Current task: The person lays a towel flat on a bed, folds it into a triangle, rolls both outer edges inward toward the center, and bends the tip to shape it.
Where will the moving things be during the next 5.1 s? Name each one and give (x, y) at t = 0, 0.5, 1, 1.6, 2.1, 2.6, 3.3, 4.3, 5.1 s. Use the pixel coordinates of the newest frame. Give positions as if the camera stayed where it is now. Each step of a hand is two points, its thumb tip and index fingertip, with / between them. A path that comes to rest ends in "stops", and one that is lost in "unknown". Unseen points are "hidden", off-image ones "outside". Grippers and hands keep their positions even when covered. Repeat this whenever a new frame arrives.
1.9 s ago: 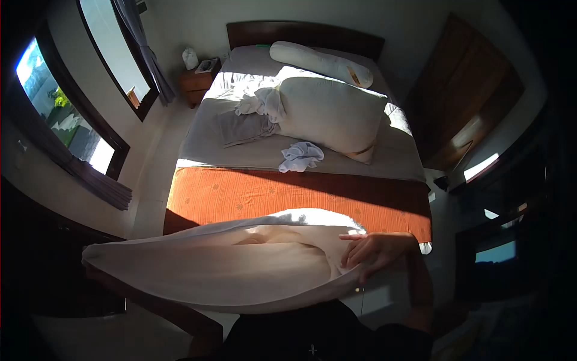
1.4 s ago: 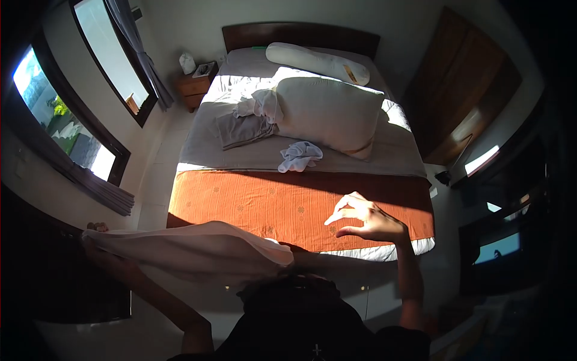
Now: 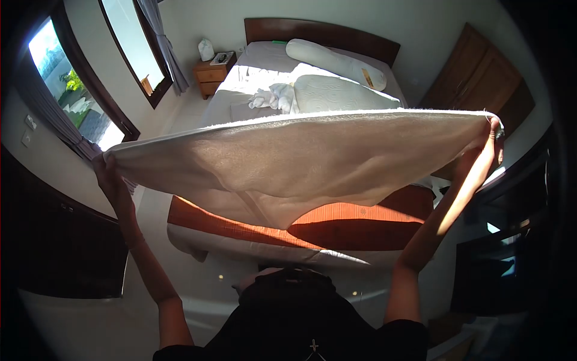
large white towel: (293, 162) (294, 181) (301, 238) (294, 240) (296, 237) (295, 236) (332, 235) (343, 243) (302, 173)
left hand: (109, 155)/(113, 151) (128, 145)/(123, 140) (291, 222)/(288, 216) (288, 230)/(284, 224) (294, 232)/(291, 225) (294, 233)/(292, 226) (276, 241)/(276, 238) (231, 208)/(232, 204) (106, 113)/(98, 110)
right hand: (494, 120)/(490, 119) (492, 164)/(489, 165) (323, 223)/(333, 203) (300, 228)/(302, 223) (307, 227)/(308, 223) (305, 226)/(304, 220) (432, 214)/(430, 205) (500, 242)/(500, 232) (520, 166)/(519, 146)

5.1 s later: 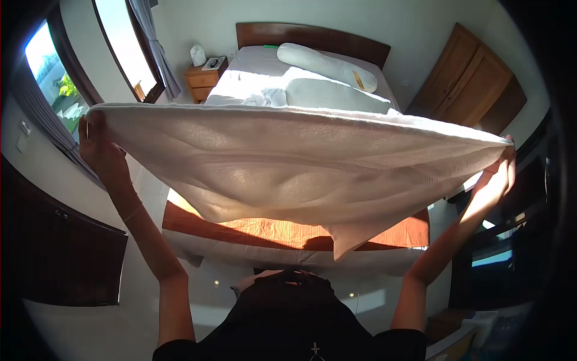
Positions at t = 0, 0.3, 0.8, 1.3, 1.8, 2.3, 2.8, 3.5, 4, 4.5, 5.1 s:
large white towel: (298, 167) (299, 235) (295, 263) (319, 247) (324, 233) (303, 233) (304, 233) (303, 233) (319, 224) (305, 235) (368, 237)
left hand: (102, 114)/(94, 112) (114, 246)/(112, 239) (140, 256)/(140, 255) (250, 232)/(232, 222) (284, 233)/(271, 226) (241, 207)/(229, 207) (243, 208)/(231, 207) (244, 210)/(231, 210) (280, 226)/(265, 220) (291, 239)/(280, 227) (257, 246)/(253, 243)
right hand: (512, 157)/(509, 138) (480, 243)/(482, 231) (466, 256)/(468, 248) (414, 222)/(415, 215) (286, 234)/(289, 229) unknown

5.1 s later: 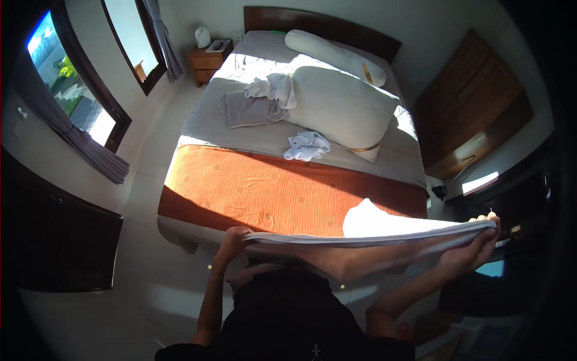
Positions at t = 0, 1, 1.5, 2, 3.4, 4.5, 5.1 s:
large white towel: (374, 242) (390, 168) (377, 149) (295, 192) (307, 184) (330, 166) (312, 166)
left hand: (256, 239)/(253, 236) (318, 35)/(311, 30) (238, 61)/(250, 54) (214, 174)/(212, 172) (315, 129)/(315, 126) (333, 114)/(340, 104) (246, 153)/(239, 145)
right hand: (495, 232)/(493, 213) (528, 201)/(527, 194) (463, 293)/(463, 282) (271, 270)/(272, 268) (365, 220)/(373, 218) (382, 217)/(393, 216) (346, 122)/(351, 112)

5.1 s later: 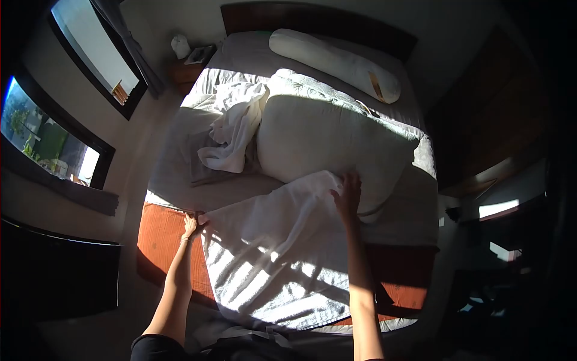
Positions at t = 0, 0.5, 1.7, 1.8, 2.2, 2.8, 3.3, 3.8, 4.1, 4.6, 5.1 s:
large white towel: (281, 253) (277, 243) (280, 258) (280, 259) (277, 269) (271, 292) (263, 306) (258, 308) (257, 311) (260, 302) (262, 297)
left hand: (208, 223)/(200, 213) (196, 213)/(190, 209) (229, 310)/(221, 307) (232, 318)/(227, 315) (235, 336)/(236, 333) (234, 343)/(232, 338) (230, 349)/(231, 342) (238, 346)/(239, 339) (232, 354)/(236, 349) (237, 345)/(237, 340) (232, 343)/(235, 339)
right hand: (335, 190)/(344, 175) (340, 167)/(349, 166) (294, 322)/(309, 327) (281, 323)/(293, 329) (248, 333)/(255, 331) (245, 357)/(244, 353) (247, 355)/(247, 353) outside/(239, 358) (242, 359)/(241, 355) (241, 359)/(239, 355) (246, 349)/(246, 344)

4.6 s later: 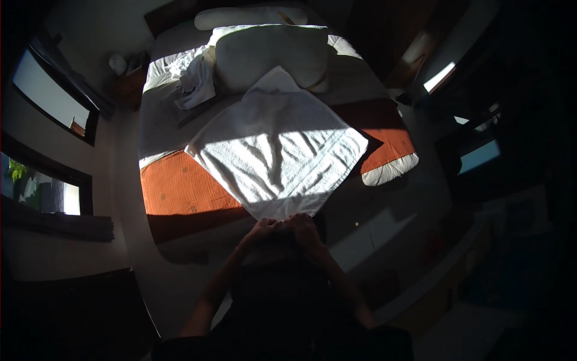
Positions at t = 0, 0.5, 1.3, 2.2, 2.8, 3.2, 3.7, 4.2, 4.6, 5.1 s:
large white towel: (275, 147) (274, 146) (274, 146) (275, 145) (275, 142) (271, 140) (271, 136) (268, 138) (274, 140) (275, 139)
left hand: (281, 222)/(278, 225) (275, 223)/(276, 220) (277, 222)/(277, 213) (277, 214)/(278, 205) (275, 204)/(273, 201) (212, 162)/(202, 163) (190, 150)/(185, 153) (205, 153)/(202, 148) (264, 194)/(266, 187) (267, 185)/(266, 183)
right hand: (293, 227)/(288, 222) (291, 222)/(288, 218) (287, 215)/(285, 214) (285, 208)/(282, 205) (280, 206)/(278, 196) (282, 198)/(278, 191) (281, 196)/(277, 188) (277, 198)/(277, 190) (281, 194)/(280, 189) (283, 191)/(287, 181)

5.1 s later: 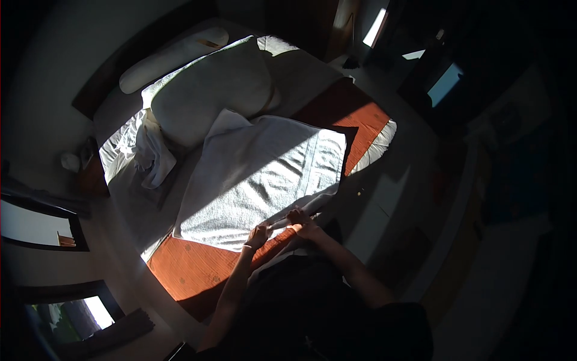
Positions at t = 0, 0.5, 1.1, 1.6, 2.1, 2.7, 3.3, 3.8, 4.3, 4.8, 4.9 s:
large white towel: (257, 180) (258, 178) (256, 177) (256, 175) (261, 171) (266, 162) (258, 162) (266, 165) (261, 167) (257, 174) (252, 173)
left hand: (272, 229)/(269, 226) (271, 223)/(268, 221) (274, 222)/(266, 211) (275, 218)/(273, 208) (270, 207)/(269, 205) (282, 202)/(279, 191) (276, 194)/(271, 192) (293, 199)/(291, 197) (295, 202)/(287, 196) (198, 242)/(197, 246) (189, 243)/(186, 249)
right hand: (289, 225)/(287, 215) (295, 216)/(291, 205) (290, 206)/(287, 198) (293, 197)/(290, 190) (307, 194)/(301, 182) (300, 184)/(293, 174) (334, 144)/(336, 138) (352, 139)/(355, 135) (303, 202)/(288, 190) (297, 199)/(290, 191) (295, 201)/(288, 193)

